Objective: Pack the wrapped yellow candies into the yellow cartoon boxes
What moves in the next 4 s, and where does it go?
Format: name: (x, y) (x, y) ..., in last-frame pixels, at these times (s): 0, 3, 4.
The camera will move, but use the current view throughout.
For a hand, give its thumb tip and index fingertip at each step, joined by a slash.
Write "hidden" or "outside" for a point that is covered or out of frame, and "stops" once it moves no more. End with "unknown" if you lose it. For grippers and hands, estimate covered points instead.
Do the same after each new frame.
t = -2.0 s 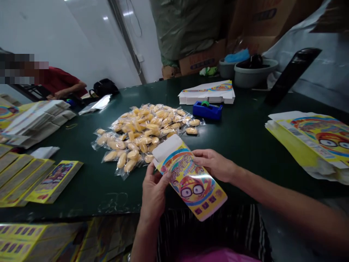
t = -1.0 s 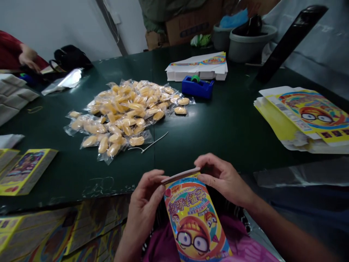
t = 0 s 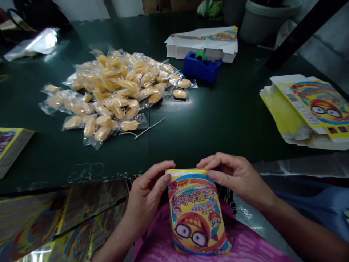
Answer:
yellow cartoon box: (196, 213) hidden (135, 100)
right hand: (206, 170)/(208, 173) (219, 64)/(221, 68) (190, 128)/(184, 136)

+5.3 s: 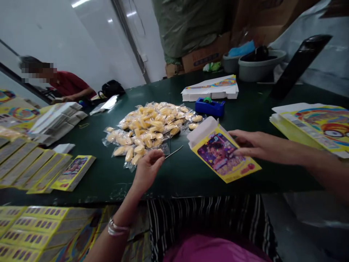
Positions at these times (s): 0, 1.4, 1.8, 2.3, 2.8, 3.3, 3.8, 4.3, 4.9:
yellow cartoon box: (224, 151) (222, 155) (218, 153) (224, 155) (228, 156) (231, 159) (229, 159) (232, 160) (228, 160)
handful of wrapped yellow candies: hidden hidden (154, 152) (160, 149) (181, 146) (191, 152) (190, 147) hidden hidden
right hand: (231, 151)/(221, 137) (228, 169)/(220, 146) (228, 169)/(218, 146) (237, 172)/(222, 148) (245, 176)/(227, 150) (252, 178)/(229, 152) (251, 178)/(228, 152) (249, 176)/(229, 150) (245, 176)/(226, 152)

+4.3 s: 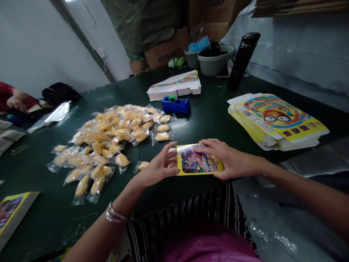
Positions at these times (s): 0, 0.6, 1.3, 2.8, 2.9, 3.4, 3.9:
yellow cartoon box: (199, 159) (196, 160) (199, 161) (167, 203) (173, 218) (188, 259) outside
wrapped yellow candy: (143, 166) (152, 166) hidden hidden hidden hidden hidden
wrapped yellow candy: (162, 136) (162, 136) (171, 160) hidden hidden hidden hidden
left hand: (177, 167)/(178, 146) (149, 163)/(152, 163) (167, 161)/(168, 164) (153, 192)/(142, 170) (162, 208)/(152, 186) (157, 231)/(164, 219) (157, 228)/(153, 208)
right hand: (215, 172)/(194, 151) (212, 173)/(193, 152) (215, 174)/(197, 151) (174, 196)/(174, 161) (179, 212)/(175, 176) (188, 208)/(187, 210) (188, 218)/(182, 191)

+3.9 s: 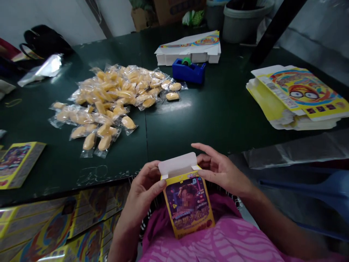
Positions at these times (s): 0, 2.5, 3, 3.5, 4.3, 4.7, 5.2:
yellow cartoon box: (188, 202) hidden hidden (153, 132) (173, 129) (165, 130) (167, 132)
right hand: (196, 171)/(191, 152) (190, 53)/(194, 60) (201, 64)/(201, 66) (204, 60)/(205, 67) (184, 131)/(188, 139) (181, 134)/(187, 139) (174, 131)/(170, 134)

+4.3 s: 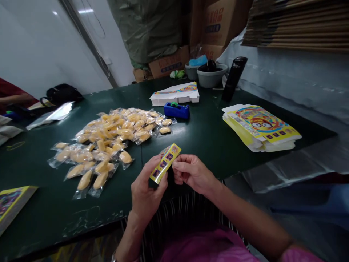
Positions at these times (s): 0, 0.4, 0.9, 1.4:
yellow cartoon box: (165, 164) (159, 165) (161, 166) (133, 176)
left hand: (163, 173)/(161, 160) (168, 176)/(168, 164) (162, 176)/(157, 163) (124, 191)/(114, 179)
right hand: (173, 165)/(178, 171) (172, 167)/(179, 170) (165, 166)/(164, 167) (159, 174)/(168, 163)

